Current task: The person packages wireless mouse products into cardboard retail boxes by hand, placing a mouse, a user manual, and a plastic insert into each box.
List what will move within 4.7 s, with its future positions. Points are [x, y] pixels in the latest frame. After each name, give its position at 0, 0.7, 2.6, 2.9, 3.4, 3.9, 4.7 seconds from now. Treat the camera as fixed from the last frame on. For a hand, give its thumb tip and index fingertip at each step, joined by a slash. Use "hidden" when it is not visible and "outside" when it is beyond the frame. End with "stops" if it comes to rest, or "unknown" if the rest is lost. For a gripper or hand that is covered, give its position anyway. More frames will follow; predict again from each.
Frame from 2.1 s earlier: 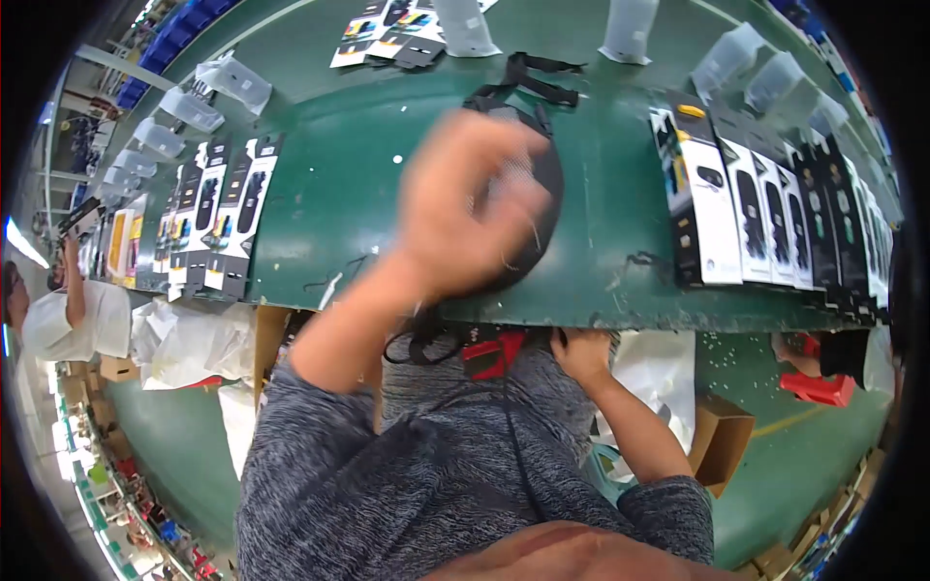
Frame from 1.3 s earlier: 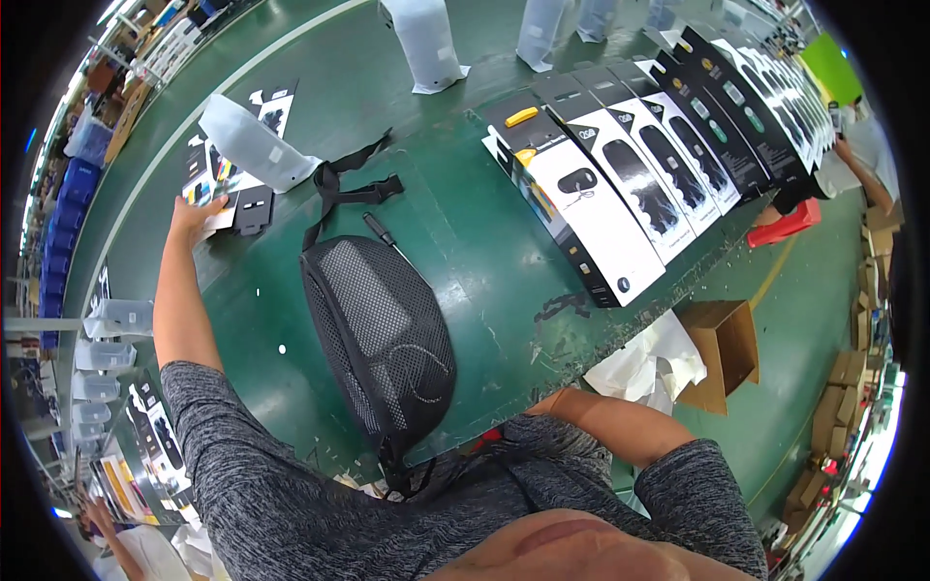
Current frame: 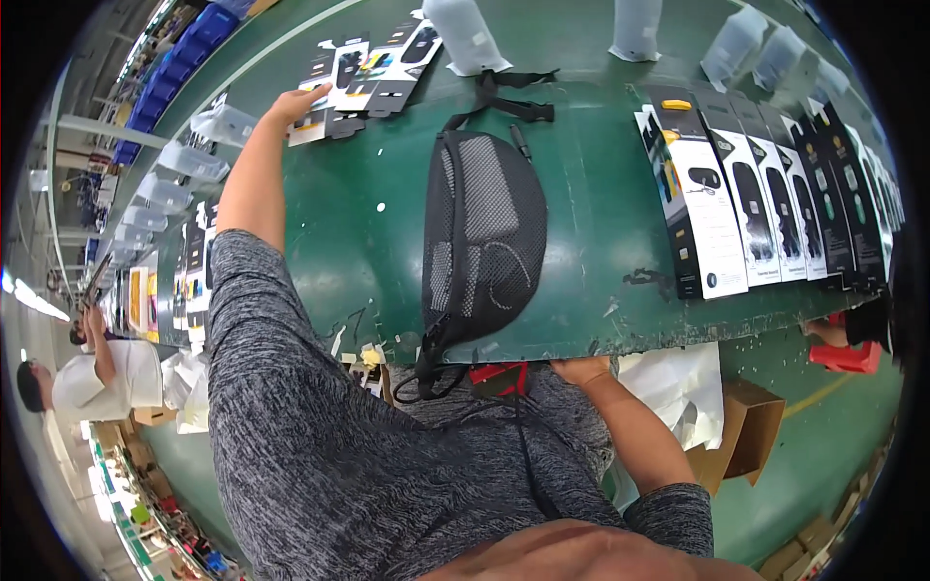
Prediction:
black and white retail box: [331, 90] [369, 61] [339, 543] [326, 568] outside [385, 546] outside
black and white retail box: [392, 67] [386, 98] [269, 326] stops
left hand: [336, 87]/[310, 99] [354, 82]/[338, 80] [392, 518]/[320, 451] [388, 568]/[294, 418] [437, 550]/[424, 422] [408, 514]/[337, 369] [435, 520]/[341, 473]
right hand: [544, 352]/[550, 325] [542, 354]/[544, 327] [434, 494]/[429, 433] [459, 491]/[419, 508] [424, 559]/[362, 557] [470, 516]/[451, 427] [434, 531]/[414, 544]

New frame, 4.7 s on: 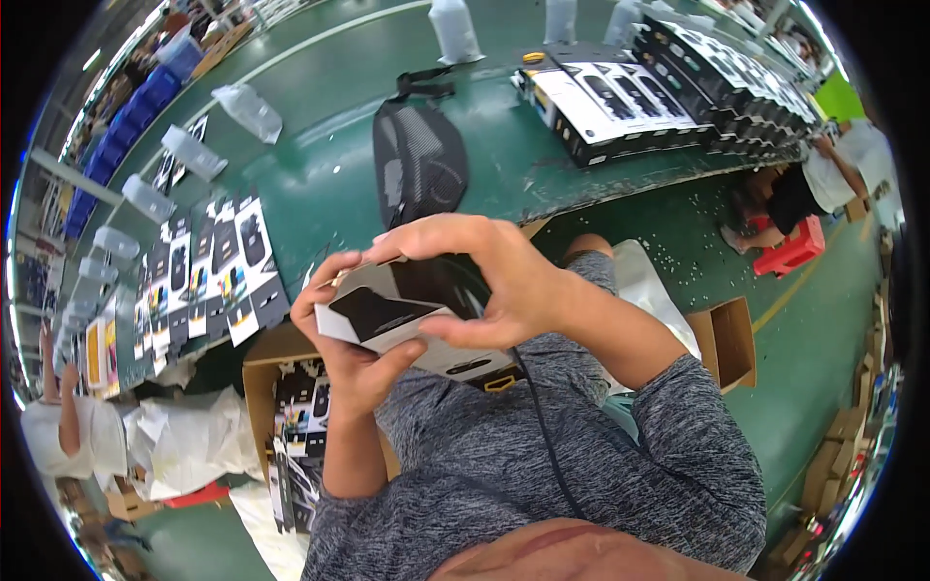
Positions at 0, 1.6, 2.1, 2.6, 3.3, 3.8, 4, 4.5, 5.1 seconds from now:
black and white retail box: [421, 320] [422, 362] [379, 388] [341, 394] [360, 369] [387, 366] [385, 355] [499, 208] [663, 82]
left hand: [427, 346]/[326, 284] [408, 443]/[340, 345] [438, 448]/[379, 307] [438, 407]/[413, 326] [450, 407]/[410, 330] [461, 422]/[401, 331] [451, 416]/[351, 309] [424, 416]/[326, 408] [412, 370]/[373, 331]
right hand: [427, 324]/[407, 262] [423, 427]/[423, 381] [422, 387]/[406, 323] [406, 366]/[393, 327] [422, 358]/[400, 318] [414, 351]/[392, 327] [457, 336]/[419, 266] [531, 300]/[526, 220] [680, 109]/[691, 95]

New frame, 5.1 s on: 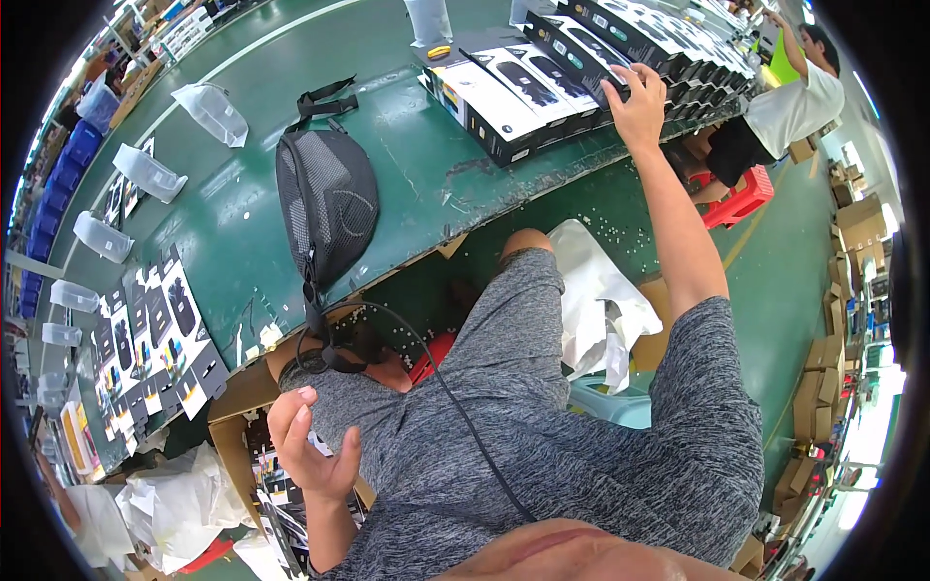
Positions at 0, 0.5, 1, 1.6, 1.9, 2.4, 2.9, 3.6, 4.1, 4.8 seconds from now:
black and white retail box: [581, 58] [576, 52] [548, 69] stops
black and white retail box: [182, 331] [182, 331] [198, 328] [199, 338] [251, 433] [273, 412] [290, 377] [300, 434] [330, 417] [328, 438]
left hand: [355, 431]/[303, 407] [257, 373]/[216, 349] [235, 382]/[202, 342] [203, 442]/[182, 427] [325, 485]/[218, 383] [364, 498]/[277, 351] [311, 447]/[228, 361] [332, 450]/[230, 398] [380, 481]/[334, 454] [384, 473]/[309, 405]
right hand: [602, 84]/[615, 67] [612, 78]/[625, 57] [455, 353]/[443, 330] [366, 402]/[333, 335] [355, 431]/[294, 413] [329, 450]/[245, 402] [353, 424]/[326, 306] [321, 446]/[277, 393] [348, 477]/[369, 437] [328, 447]/[303, 401]

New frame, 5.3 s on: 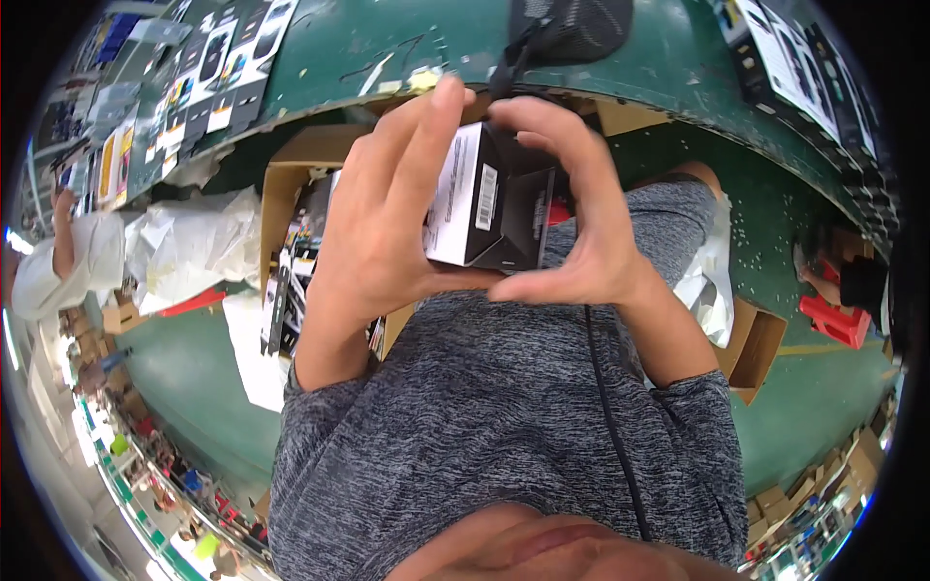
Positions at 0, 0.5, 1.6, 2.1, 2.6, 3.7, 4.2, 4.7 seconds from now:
black and white retail box: [487, 196] hidden [816, 63] stops
black and white retail box: [250, 65] [250, 65] [239, 61] [235, 32] [362, 146] [479, 138] [533, 142] [561, 193]
left hand: [492, 272]/[468, 91] [420, 222]/[350, 155] [256, 66]/[221, 62] [211, 81]/[209, 62] [447, 299]/[366, 63] [513, 179]/[428, 36] [549, 216]/[571, 90] [517, 318]/[460, 228]

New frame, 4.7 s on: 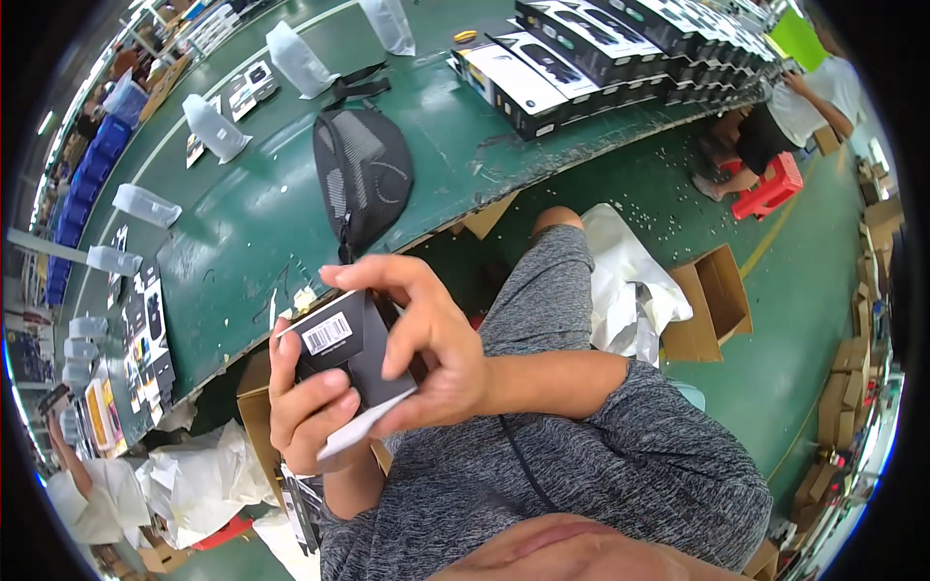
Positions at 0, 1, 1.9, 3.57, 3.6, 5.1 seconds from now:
black and white retail box: [349, 363] [366, 384] [387, 180] hidden hidden hidden
black and white retail box: [253, 87] [253, 87] [253, 87] [302, 59] [301, 61] [198, 76]
left hand: [387, 434]/[336, 399] [415, 413]/[352, 328] [400, 419]/[302, 419] [303, 196]/[292, 180] [303, 198]/[293, 182] [309, 196]/[305, 189]
right hand: [380, 442]/[383, 369] [365, 376]/[345, 333] [467, 237]/[467, 134] [310, 62]/[334, 51] [308, 65]/[332, 57] [187, 68]/[185, 72]

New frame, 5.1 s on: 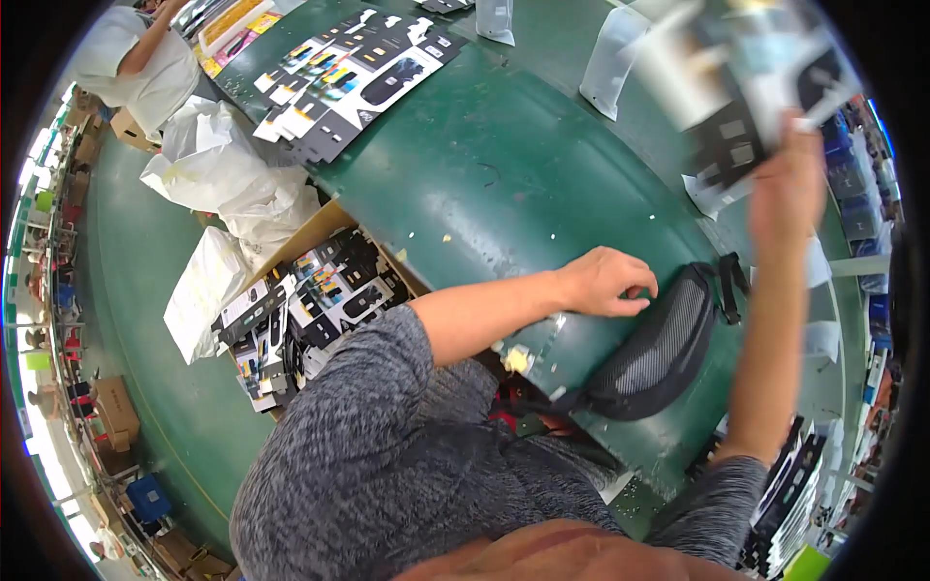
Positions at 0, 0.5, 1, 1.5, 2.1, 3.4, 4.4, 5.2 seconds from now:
black and white retail box: [756, 90] [540, 183] [465, 435] [504, 504] [508, 474] [501, 487] outside [481, 520]
black and white retail box: [690, 87] [472, 142] [507, 165] [492, 180] stops
left hand: [642, 304]/[648, 295] [401, 393]/[409, 369] [464, 493]/[573, 424] [455, 545]/[568, 435] [490, 499]/[541, 399] [492, 529]/[532, 385] [500, 572]/[525, 574] [456, 533]/[535, 525]
right hand: [794, 122]/[784, 109] [571, 237]/[566, 248] [511, 460]/[508, 431] [522, 482]/[598, 489] [537, 516]/[596, 497] [484, 514]/[570, 430] outside/[516, 569] [484, 522]/[512, 469]

